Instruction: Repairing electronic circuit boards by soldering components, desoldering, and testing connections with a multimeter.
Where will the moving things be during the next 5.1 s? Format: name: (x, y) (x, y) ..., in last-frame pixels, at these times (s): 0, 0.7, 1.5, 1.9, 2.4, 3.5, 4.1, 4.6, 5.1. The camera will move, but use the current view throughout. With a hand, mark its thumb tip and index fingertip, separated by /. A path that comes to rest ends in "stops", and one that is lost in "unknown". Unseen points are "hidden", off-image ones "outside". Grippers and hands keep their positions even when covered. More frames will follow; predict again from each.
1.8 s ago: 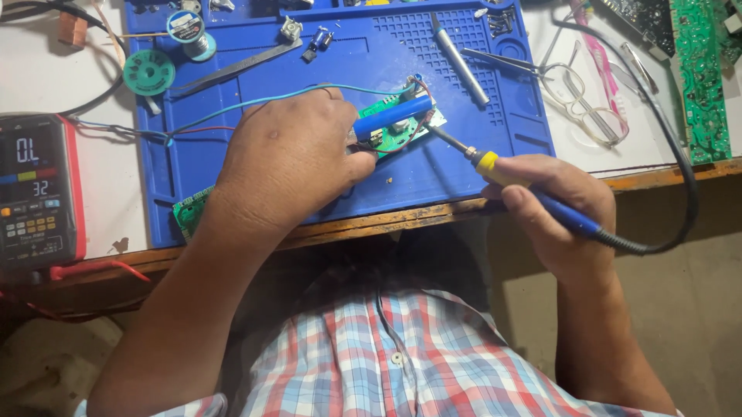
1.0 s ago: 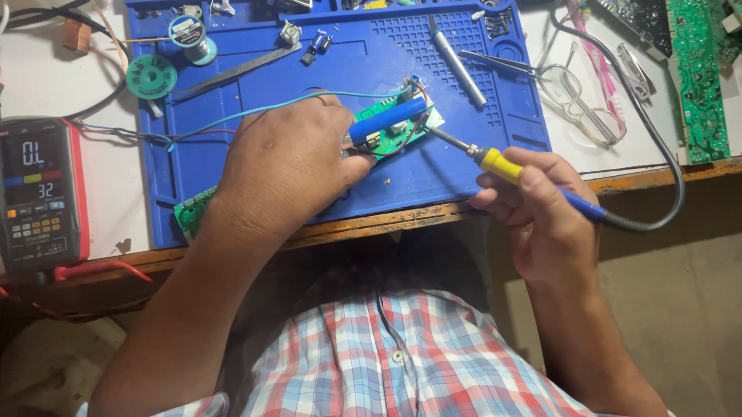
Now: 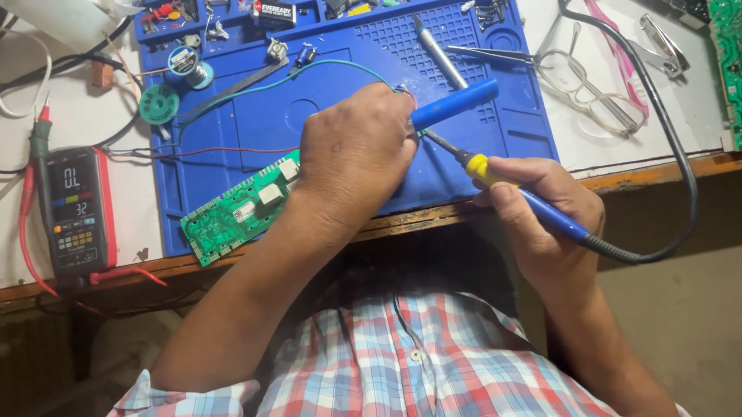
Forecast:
yellow and blue soldering iron: (493, 177) (494, 168) (490, 165) (490, 163) (491, 164) (494, 163) (516, 157) (502, 159) (511, 166)
blue and silver desoldering pump: (422, 117) (407, 121) (408, 125) (412, 124) (412, 126) (420, 127) (412, 123) (392, 99) (359, 112)
long green circuit board with wires: (288, 180) (281, 185) (285, 184) (287, 182) (287, 181) (293, 177) (288, 179) (276, 185) (351, 142)
left hand: (400, 131)/(399, 133) (385, 134)/(382, 142) (386, 139)/(393, 123) (389, 133)/(402, 121) (391, 133)/(402, 123) (389, 129)/(443, 56) (408, 146)/(438, 53) (393, 119)/(414, 57) (371, 155)/(362, 63)
right hand: (498, 185)/(491, 168) (505, 165)/(489, 157) (501, 161)/(485, 156) (502, 160)/(487, 155) (504, 158)/(489, 154) (506, 160)/(491, 152) (539, 151)/(521, 146) (520, 153)/(504, 148) (530, 160)/(513, 152)

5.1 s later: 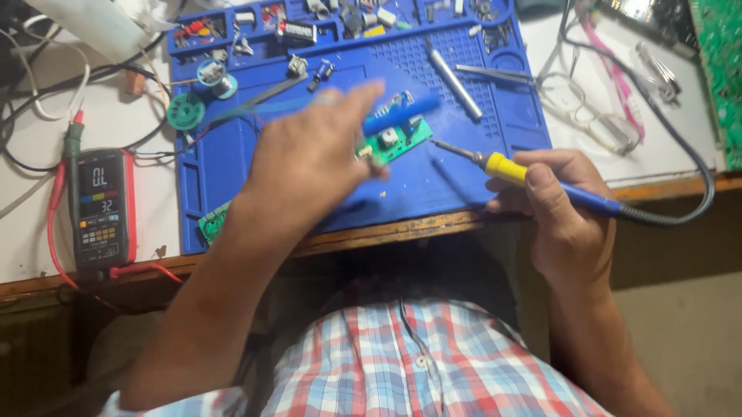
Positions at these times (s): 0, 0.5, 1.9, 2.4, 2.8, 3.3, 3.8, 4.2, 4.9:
yellow and blue soldering iron: (516, 174) (590, 170) (614, 123) (603, 120) (580, 141) (571, 154) (529, 128) (511, 125) (490, 126)
blue and silver desoldering pump: (373, 123) (366, 147) (348, 71) stops
long green circuit board with wires: (365, 151) (315, 191) (308, 152) (308, 152) (308, 152) (308, 152) (284, 168) stops
round teal desoldering wick spool: (185, 111) (185, 111) (185, 111) (185, 111) (159, 113) (227, 108) (311, 102) (392, 96) (394, 98)
left hand: (384, 162)/(379, 77) (340, 182)/(393, 136) (10, 81)/outside (163, 66)/(137, 92) (136, 87)/(133, 96) (349, 103)/(344, 141) (351, 86)/(362, 122) (352, 90)/(359, 129) (365, 98)/(364, 136)
right hand: (535, 168)/(518, 162) (624, 174)/(592, 157) (629, 158)/(602, 149) (619, 167)/(598, 150) (615, 143)/(597, 129) (607, 157)/(580, 143) (558, 133)/(546, 118) (538, 129)/(528, 115) (507, 126)/(505, 117)

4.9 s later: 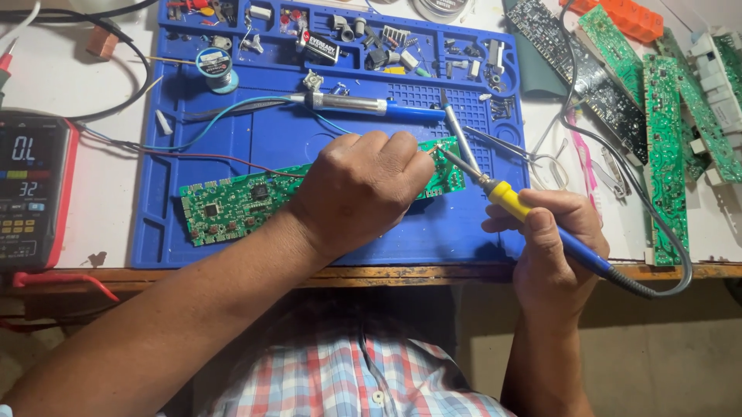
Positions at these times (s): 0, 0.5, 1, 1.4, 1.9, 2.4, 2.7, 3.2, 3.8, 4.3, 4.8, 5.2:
yellow and blue soldering iron: (515, 204) (518, 191) (516, 187) (511, 194) (511, 191) (511, 191) (511, 190) (516, 201) (514, 201) (521, 208) stops
right hand: (537, 212)/(526, 197) (540, 184)/(527, 187) (532, 179)/(527, 180) (527, 196)/(522, 188) (528, 190)/(521, 185) (527, 188)/(521, 184) (527, 188)/(522, 185) (533, 202)/(526, 194) (536, 202)/(528, 193) (542, 212)/(534, 201) (538, 211)/(529, 201) (536, 212)/(528, 201)

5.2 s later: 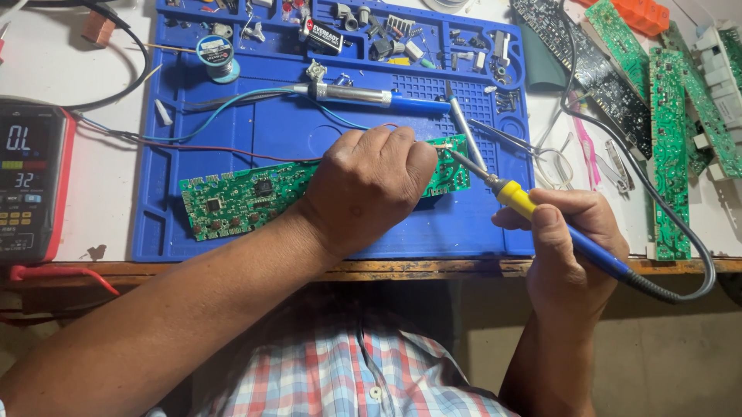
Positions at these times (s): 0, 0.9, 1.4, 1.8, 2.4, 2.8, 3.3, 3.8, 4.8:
yellow and blue soldering iron: (524, 204) (515, 206) (512, 206) (514, 208) (517, 205) (554, 215) (540, 210) stops
long green circuit board with wires: (294, 189) (296, 188) (296, 188) (295, 188) (297, 189) (300, 189) (311, 186) (314, 187) (307, 190)
round teal desoldering wick spool: (435, 148) (432, 149) (432, 149) (433, 152) (435, 149) (443, 147) (454, 145) (454, 149) (450, 157)
left hand: (419, 137)/(403, 175) (413, 142)/(403, 181) (416, 140)/(404, 179) (408, 145)/(403, 183) (422, 139)/(405, 178) (422, 131)/(418, 147) (437, 138)/(422, 166) (436, 139)/(423, 174) (427, 145)/(418, 184)
right hand: (545, 209)/(536, 198) (535, 211)/(532, 202) (533, 213)/(528, 206) (534, 214)/(529, 208) (539, 210)/(531, 201) (582, 226)/(569, 209) (565, 221)/(557, 206) (555, 216)/(549, 203) (561, 219)/(549, 206)

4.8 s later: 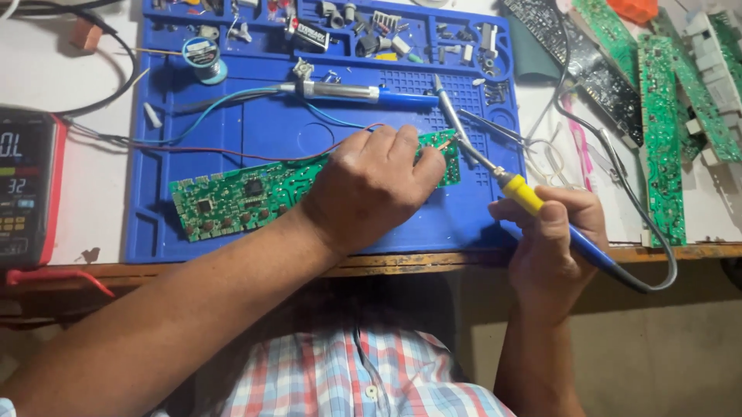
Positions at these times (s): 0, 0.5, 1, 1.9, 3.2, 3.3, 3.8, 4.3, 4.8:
yellow and blue soldering iron: (527, 198) (550, 191) (549, 189) (543, 184) (538, 178) stops
left hand: (414, 137)/(407, 177) (398, 138)/(407, 172) (407, 131)/(414, 157) (408, 133)/(412, 167) (419, 130)/(414, 164) (420, 130)/(413, 164) (420, 130)/(413, 167) (409, 133)/(411, 171) (403, 136)/(411, 172)
right hand: (551, 207)/(541, 195) (573, 190)/(556, 186) (576, 190)/(558, 183) (570, 182)/(549, 178) (560, 174)/(550, 176) (559, 174)/(550, 176) (563, 178)/(551, 179) stops

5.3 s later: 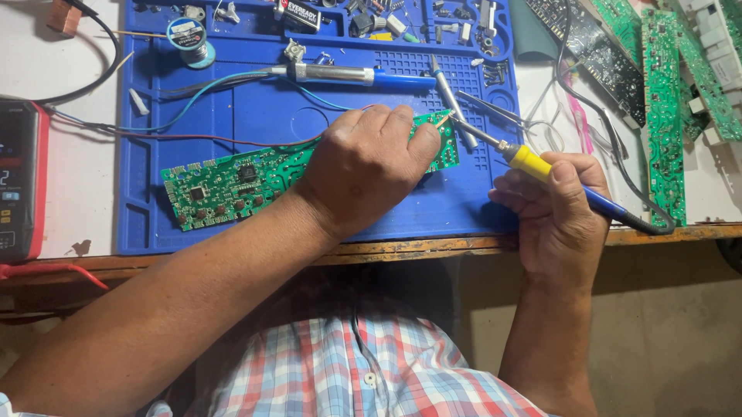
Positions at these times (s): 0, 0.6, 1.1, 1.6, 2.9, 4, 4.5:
long green circuit board with wires: (296, 170) (295, 170) (294, 170) (294, 171) (285, 159) (301, 163) (302, 160)
left hand: (403, 115)/(405, 152) (408, 114)/(406, 147) (409, 119)/(408, 138) (405, 114)/(406, 142) (409, 74)/(419, 109) (412, 106)/(412, 145) (411, 107)/(410, 147)
right hand: (557, 165)/(545, 163) (563, 169)/(548, 166) (562, 170)/(546, 164) (563, 169)/(550, 164) (572, 181)/(554, 169) (558, 183)/(542, 169) (556, 177)/(541, 168)

